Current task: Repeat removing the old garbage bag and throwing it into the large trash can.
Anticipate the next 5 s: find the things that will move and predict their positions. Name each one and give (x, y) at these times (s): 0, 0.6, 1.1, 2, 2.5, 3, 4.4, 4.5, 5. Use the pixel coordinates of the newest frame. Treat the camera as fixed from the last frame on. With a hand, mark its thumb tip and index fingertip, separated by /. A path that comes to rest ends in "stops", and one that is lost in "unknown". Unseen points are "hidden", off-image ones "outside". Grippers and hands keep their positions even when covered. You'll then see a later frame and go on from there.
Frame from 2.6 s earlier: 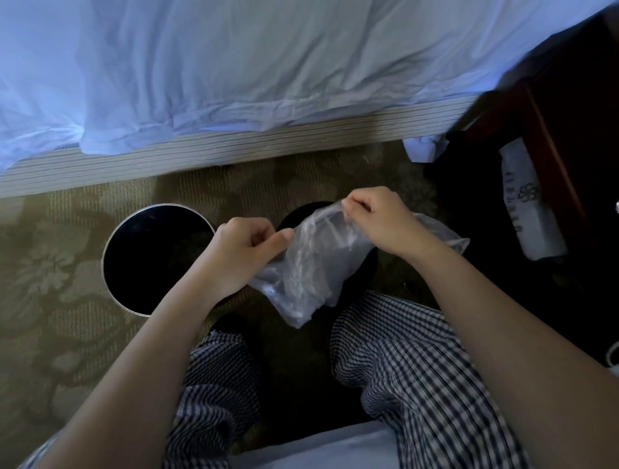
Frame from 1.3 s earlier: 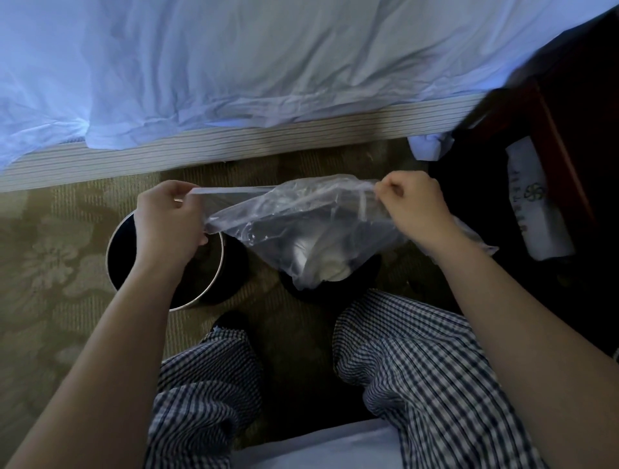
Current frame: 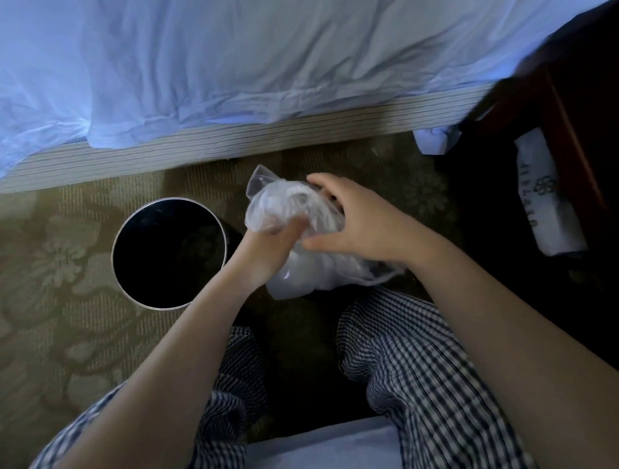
clear garbage bag with paper cups: (305, 242) (301, 226) (296, 253) (316, 220) (319, 248) (307, 260) (291, 261) (291, 257) (319, 264)
left hand: (328, 208)/(331, 217) (330, 201)/(344, 204) (293, 176)/(289, 203) (268, 243)/(274, 198) (282, 210)/(287, 236) (273, 195)/(320, 206) (271, 187)/(262, 205) (271, 187)/(264, 208) (240, 185)/(235, 199)
right hand: (299, 242)/(302, 180) (309, 202)/(297, 191) (279, 277)/(280, 258) (342, 178)/(332, 198) (308, 189)/(294, 202) (283, 198)/(288, 211) (289, 261)/(284, 262) (295, 254)/(286, 254) (299, 230)/(309, 243)

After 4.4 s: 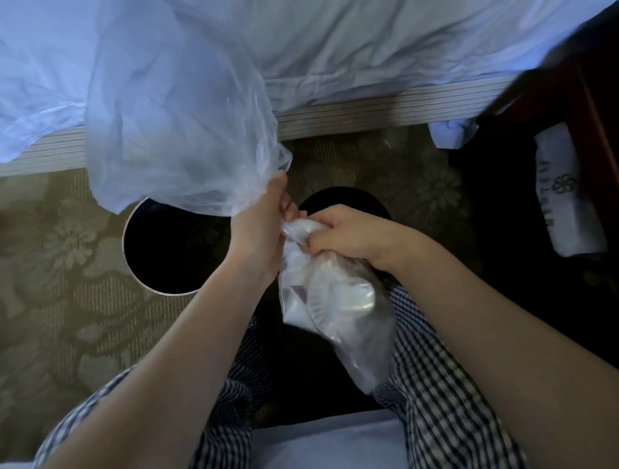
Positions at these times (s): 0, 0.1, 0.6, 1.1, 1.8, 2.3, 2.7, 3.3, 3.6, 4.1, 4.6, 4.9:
clear garbage bag with paper cups: (305, 251) (304, 247) (333, 255) (376, 240) (303, 259) (332, 191) (333, 185) (339, 211) (317, 241) (307, 251) (314, 235) (306, 241)
left hand: (286, 176)/(277, 193) (286, 175)/(279, 196) (255, 172)/(250, 186) (262, 206)/(255, 208) (295, 197)/(301, 210) (317, 228)/(317, 213) (308, 225)/(285, 246) (337, 235)/(324, 232) (331, 217)/(323, 239) (301, 180)/(323, 218) (326, 212)/(330, 193) (319, 212)/(315, 216)
right hand: (302, 252)/(297, 252) (308, 244)/(301, 244) (314, 220)/(324, 234) (357, 203)/(367, 222) (323, 201)/(325, 206) (322, 188)/(304, 197) (337, 187)/(342, 202) (324, 266)/(341, 272) (314, 270)/(330, 274) (313, 247)/(337, 243) (321, 211)/(318, 219) (317, 198)/(302, 190)

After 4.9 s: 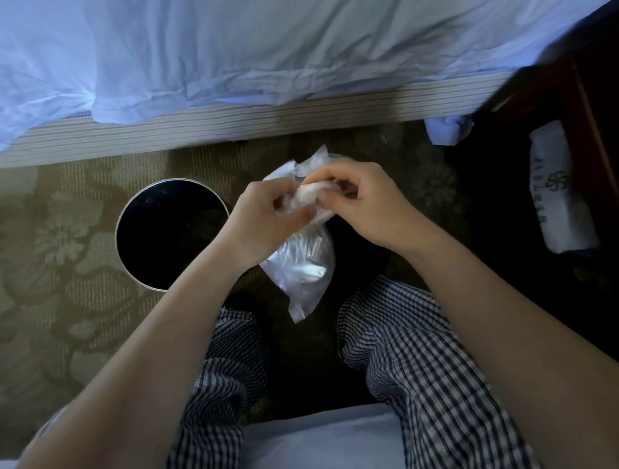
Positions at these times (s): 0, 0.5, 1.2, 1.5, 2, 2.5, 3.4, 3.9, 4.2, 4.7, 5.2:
clear garbage bag with paper cups: (303, 237) (311, 218) (311, 221) (309, 216) (314, 190) (295, 169) (322, 237) (298, 226) (243, 232) outside hidden
left hand: (315, 208)/(312, 211) (298, 187)/(302, 182) (288, 179)/(297, 170) (300, 184)/(317, 185) (307, 182)/(298, 210) (310, 185)/(326, 208) (286, 197)/(285, 221) (243, 217)/(245, 229) (230, 233)/(218, 254) outside unknown
right hand: (314, 193)/(299, 186) (309, 187)/(311, 189) (311, 182)/(308, 168) (314, 185)/(300, 187) (327, 172)/(317, 174) (292, 216)/(300, 226) (310, 192)/(325, 220) (280, 202)/(280, 201) (233, 206)/(233, 202) outside unknown

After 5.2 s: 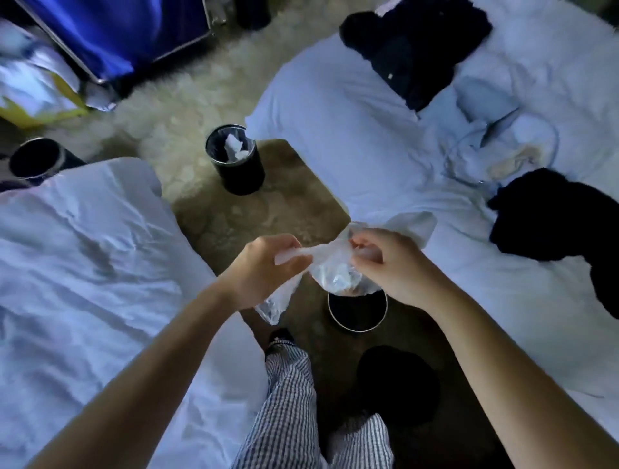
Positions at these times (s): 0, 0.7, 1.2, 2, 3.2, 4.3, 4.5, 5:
clear garbage bag with paper cups: (339, 263) (38, 9) outside outside outside outside outside hidden
left hand: (308, 257)/(302, 265) (4, 12)/outside outside outside outside outside outside outside
right hand: (354, 253)/(343, 239) (84, 4)/(83, 8) outside outside outside outside outside outside

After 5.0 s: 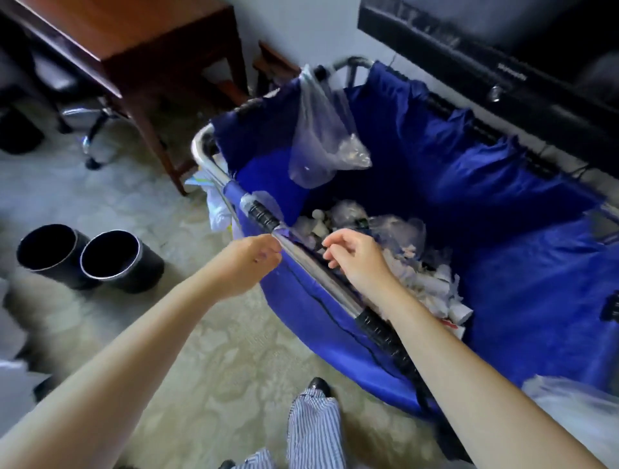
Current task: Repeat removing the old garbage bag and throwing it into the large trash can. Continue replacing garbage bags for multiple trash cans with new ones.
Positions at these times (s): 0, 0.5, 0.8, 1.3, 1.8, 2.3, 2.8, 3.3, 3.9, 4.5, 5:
left hand: (278, 258)/(280, 258) outside/(19, 463) outside outside outside outside outside outside outside outside outside
right hand: (336, 251)/(325, 252) (89, 415)/(68, 432) outside outside outside outside outside outside outside outside outside

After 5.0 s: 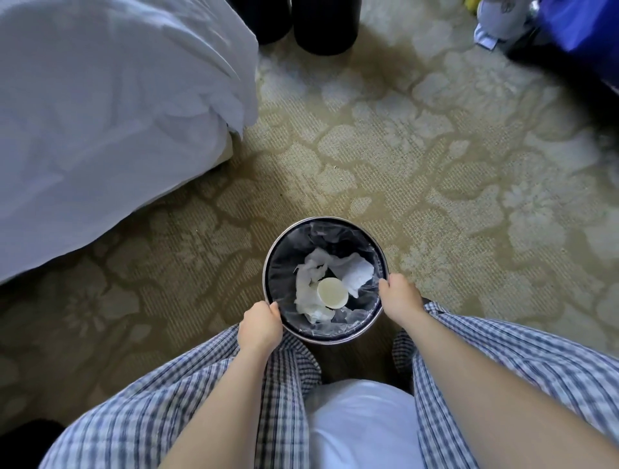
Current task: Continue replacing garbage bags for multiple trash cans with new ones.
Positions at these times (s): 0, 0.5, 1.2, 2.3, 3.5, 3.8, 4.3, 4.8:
black trash can shell with silver rim: (325, 280) (325, 275) (461, 216) (417, 211) (423, 212) stops
clear garbage bag with tissues and a cup: (327, 283) (327, 283) (327, 283) (327, 283) (327, 283) (325, 283) (328, 276) (348, 310)
left hand: (271, 299)/(271, 318) (247, 304)/(245, 327) (325, 254)/(298, 313) (378, 224)/(366, 215) (258, 290)/(275, 301) (267, 288)/(284, 299) (262, 273)/(265, 275) (302, 273)/(287, 294)
right hand: (383, 278)/(386, 294) (411, 280)/(425, 307) outside (471, 238)/(469, 247) (393, 291)/(386, 299) (379, 291)/(376, 300) (394, 277)/(396, 279) (405, 268)/(397, 263)

